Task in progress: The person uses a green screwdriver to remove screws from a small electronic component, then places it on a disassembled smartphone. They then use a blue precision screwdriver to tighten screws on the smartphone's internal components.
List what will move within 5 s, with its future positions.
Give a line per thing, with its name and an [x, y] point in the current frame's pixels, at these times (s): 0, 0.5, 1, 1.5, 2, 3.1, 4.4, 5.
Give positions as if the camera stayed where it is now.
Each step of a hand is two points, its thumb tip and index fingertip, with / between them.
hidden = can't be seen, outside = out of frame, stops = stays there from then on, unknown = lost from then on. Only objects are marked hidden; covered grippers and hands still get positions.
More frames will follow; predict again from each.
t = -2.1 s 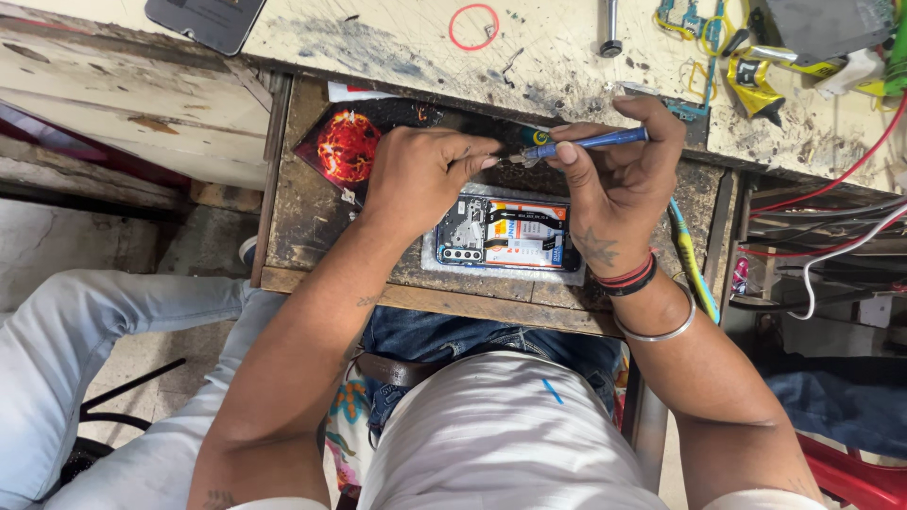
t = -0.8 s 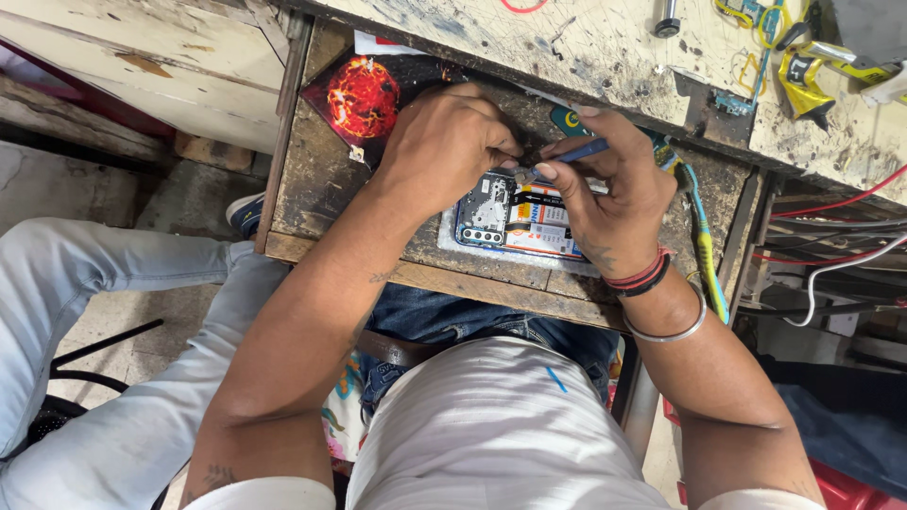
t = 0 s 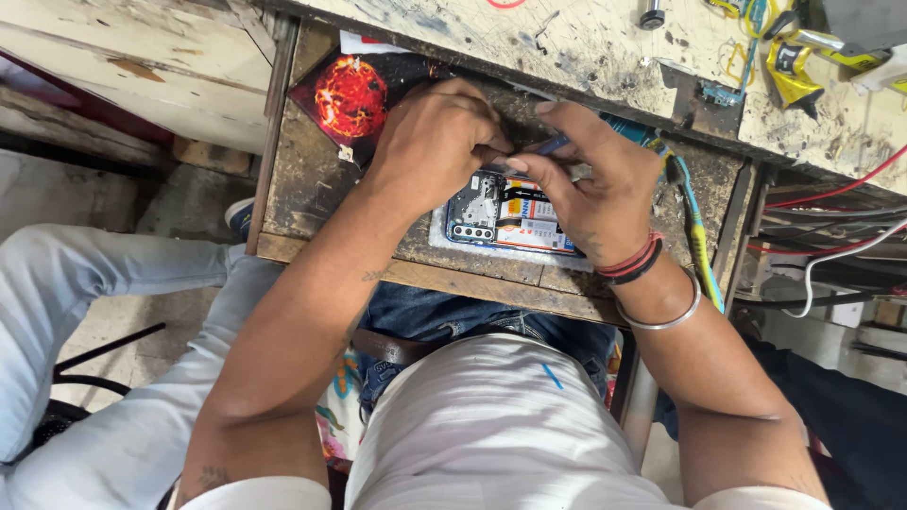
blue precision screwdriver: [539, 150] [539, 147] [528, 153] [524, 156] [531, 149] [599, 119] [574, 121] [580, 122]
left hand: [487, 157]/[499, 144] [488, 157]/[503, 144] [489, 154]/[496, 144] [492, 154]/[494, 140] [482, 146]/[498, 133] [503, 155]/[493, 137] stops
right hand: [516, 160]/[535, 114] [517, 160]/[535, 108] [509, 164]/[525, 110] [508, 161]/[526, 109] [502, 167]/[524, 108] [555, 132]/[626, 85] [545, 128]/[609, 92] [549, 130]/[615, 93]

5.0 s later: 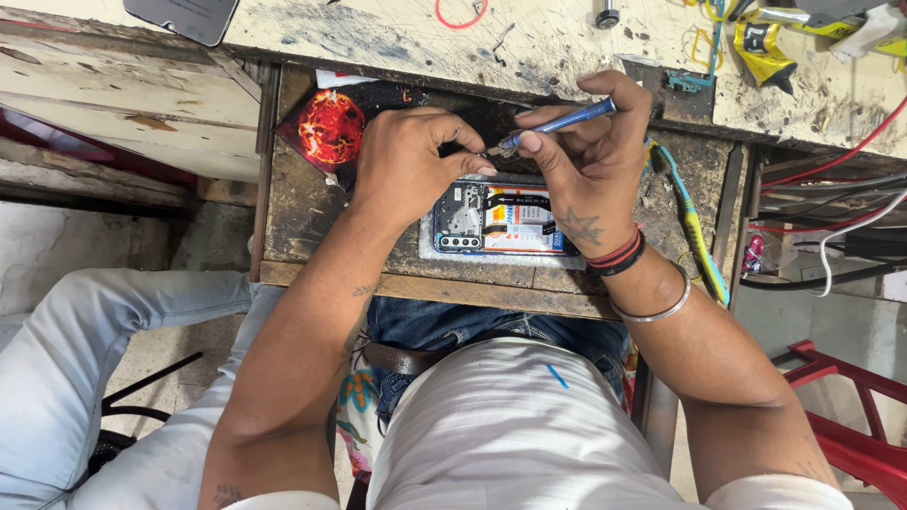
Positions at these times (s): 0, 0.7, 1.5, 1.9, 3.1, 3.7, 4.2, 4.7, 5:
blue precision screwdriver: [556, 125] [561, 117] [571, 118] [562, 129] [537, 217] [528, 221] [516, 238] [524, 232] [521, 230]
left hand: [491, 167]/[476, 142] [496, 164]/[483, 144] [494, 156]/[483, 142] [493, 157]/[483, 142] [495, 181]/[496, 168] [500, 189]/[498, 171] stops
right hand: [526, 135]/[585, 93] [532, 119]/[593, 80] [542, 121]/[608, 84] [534, 132]/[598, 96] [522, 228]/[540, 172] [507, 237]/[521, 186] [505, 255]/[513, 212] [512, 245]/[521, 201] [511, 242]/[518, 194]

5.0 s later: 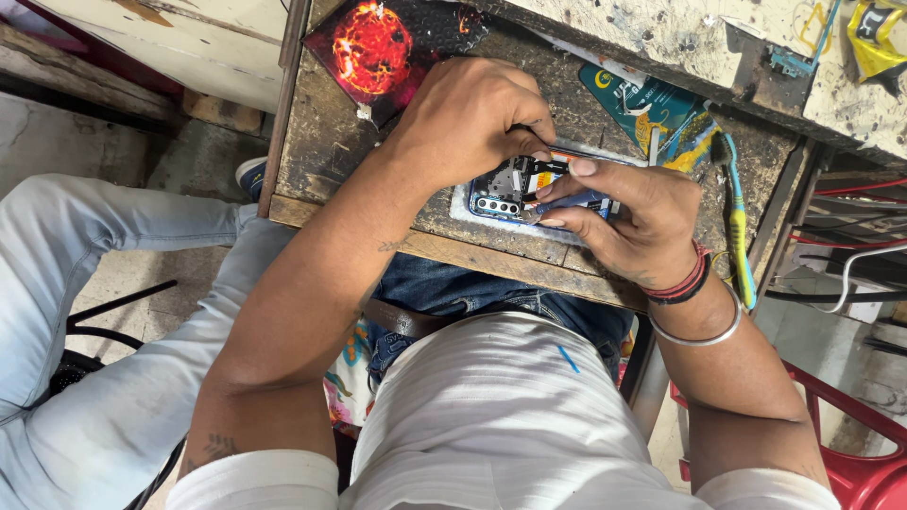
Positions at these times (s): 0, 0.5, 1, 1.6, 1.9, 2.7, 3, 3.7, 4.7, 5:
blue precision screwdriver: [564, 201] [564, 199] [553, 212] [539, 225] [550, 211] [548, 210] [529, 219] [620, 163] [580, 139] [574, 147]
left hand: [546, 150]/[545, 133] [540, 150]/[542, 133] [544, 153]/[545, 135] [541, 149]/[543, 135] [538, 150]/[542, 135] [536, 151]/[540, 133] [537, 150]/[539, 134] [534, 153]/[534, 127] [544, 161]/[521, 127] [541, 150]/[519, 131]
right hand: [548, 213]/[570, 161] [545, 213]/[567, 160] [543, 224]/[555, 191] [537, 232]/[536, 208] [535, 228]/[541, 198] [536, 230]/[537, 205] [530, 231]/[532, 201] [585, 178]/[642, 124] [551, 152]/[573, 139] [543, 155]/[563, 146]

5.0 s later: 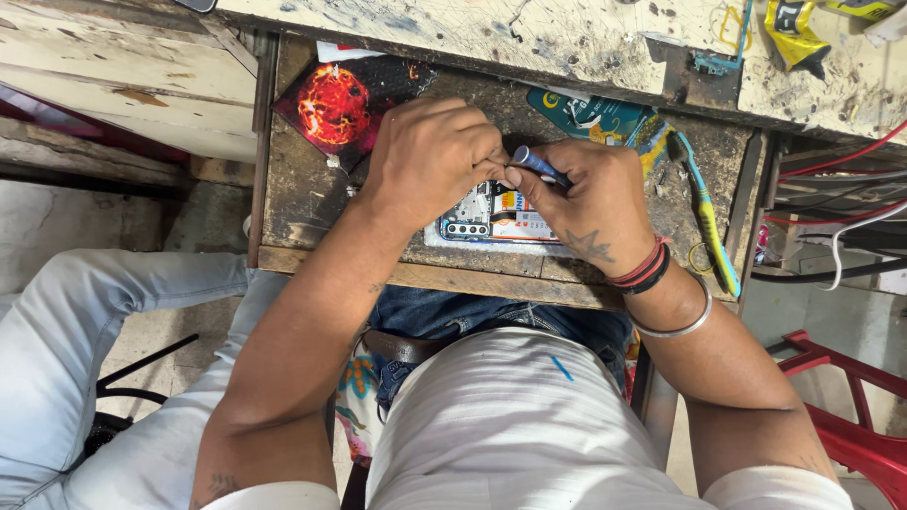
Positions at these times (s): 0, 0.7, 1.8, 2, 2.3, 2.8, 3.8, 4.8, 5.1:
blue precision screwdriver: [539, 164] [543, 162] [555, 154] [573, 138] [634, 125] [603, 132] [578, 141] [531, 160] [527, 132]
left hand: [509, 171]/[485, 156] [500, 168]/[483, 167] [497, 161]/[506, 161] [515, 160]/[504, 145] [520, 149]/[504, 137] [506, 150]/[493, 129] [505, 151]/[493, 128] [479, 131]/[499, 110] [467, 111]/[502, 94]
right hand: [510, 175]/[529, 164] [512, 177]/[525, 170] [537, 177]/[538, 167] [546, 147]/[552, 147] [632, 118]/[599, 124] [603, 130]/[599, 136] [563, 138]/[568, 133] [512, 170]/[543, 116] [507, 140]/[542, 87]

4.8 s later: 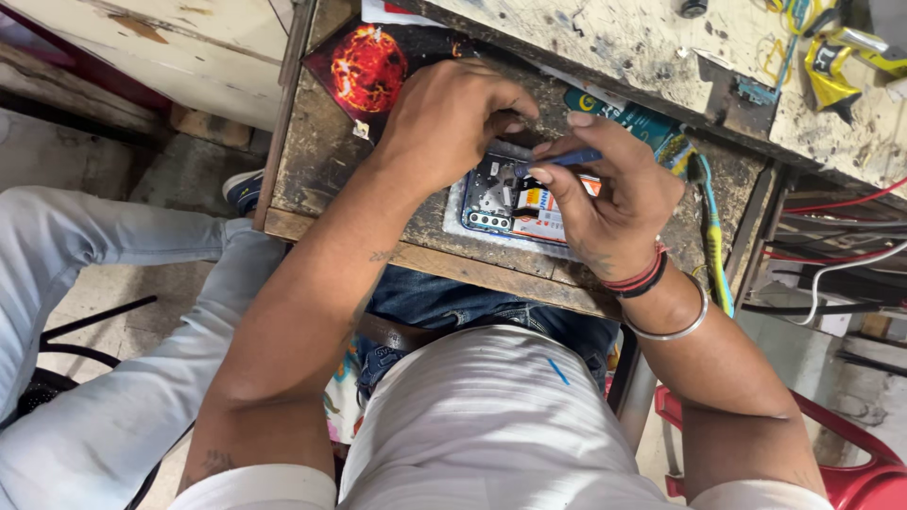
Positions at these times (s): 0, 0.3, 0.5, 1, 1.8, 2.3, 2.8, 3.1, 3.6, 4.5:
blue precision screwdriver: [561, 160] [560, 131] [562, 126] [527, 143] [512, 138] [496, 128] [497, 127] [570, 68] outside [621, 87]
left hand: [503, 124]/[527, 106] [495, 102]/[534, 91] [496, 100]/[536, 90] [507, 106]/[534, 96] [499, 105]/[516, 84] [471, 103]/[501, 80] [474, 94]/[500, 77] [464, 105]/[494, 82] [488, 91]/[511, 76] [532, 124]/[536, 81]
right hand: [539, 168]/[582, 117] [537, 137]/[584, 88] [542, 132]/[586, 82] [523, 148]/[532, 104] [498, 139]/[506, 91] [483, 149]/[497, 93] [474, 153]/[481, 94] [472, 155]/[478, 90] outside [621, 84]/[677, 54]

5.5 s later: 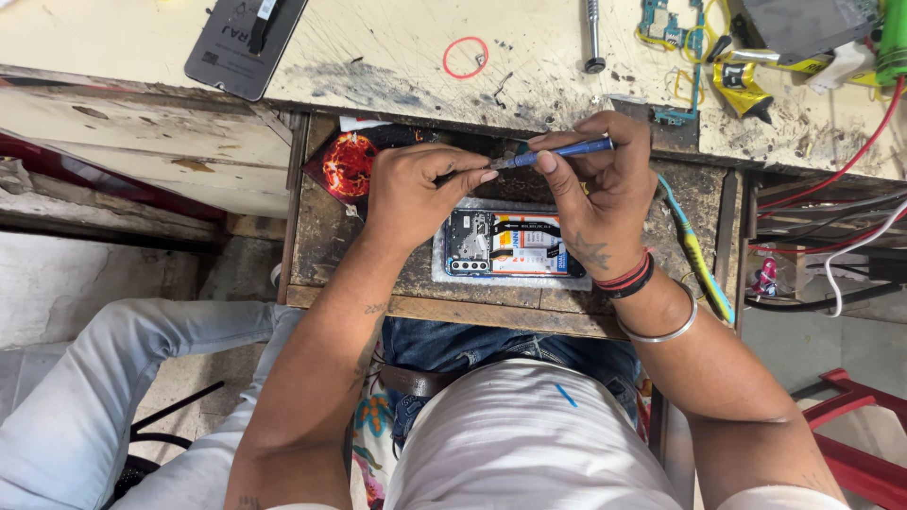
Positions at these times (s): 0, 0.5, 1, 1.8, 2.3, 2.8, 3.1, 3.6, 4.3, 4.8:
blue precision screwdriver: [553, 153] [575, 158] [532, 181] [513, 182] [500, 193] [497, 193] [507, 182] [494, 184] outside [634, 42]
left hand: [491, 174]/[482, 161] [483, 175]/[477, 142] [482, 180]/[481, 155] [480, 181]/[480, 157] [491, 191]/[484, 163] [493, 198]/[483, 163] [489, 198]/[487, 167] [491, 193]/[484, 167] [497, 196]/[501, 167] [505, 175]/[500, 143]
right hand: [545, 154]/[587, 127] [556, 157]/[609, 115] [510, 191]/[537, 138] [488, 203]/[493, 156] [487, 200]/[485, 158] [488, 205]/[488, 160] [488, 202]/[490, 154] [482, 208]/[483, 152] outside [595, 42]/[676, 1]

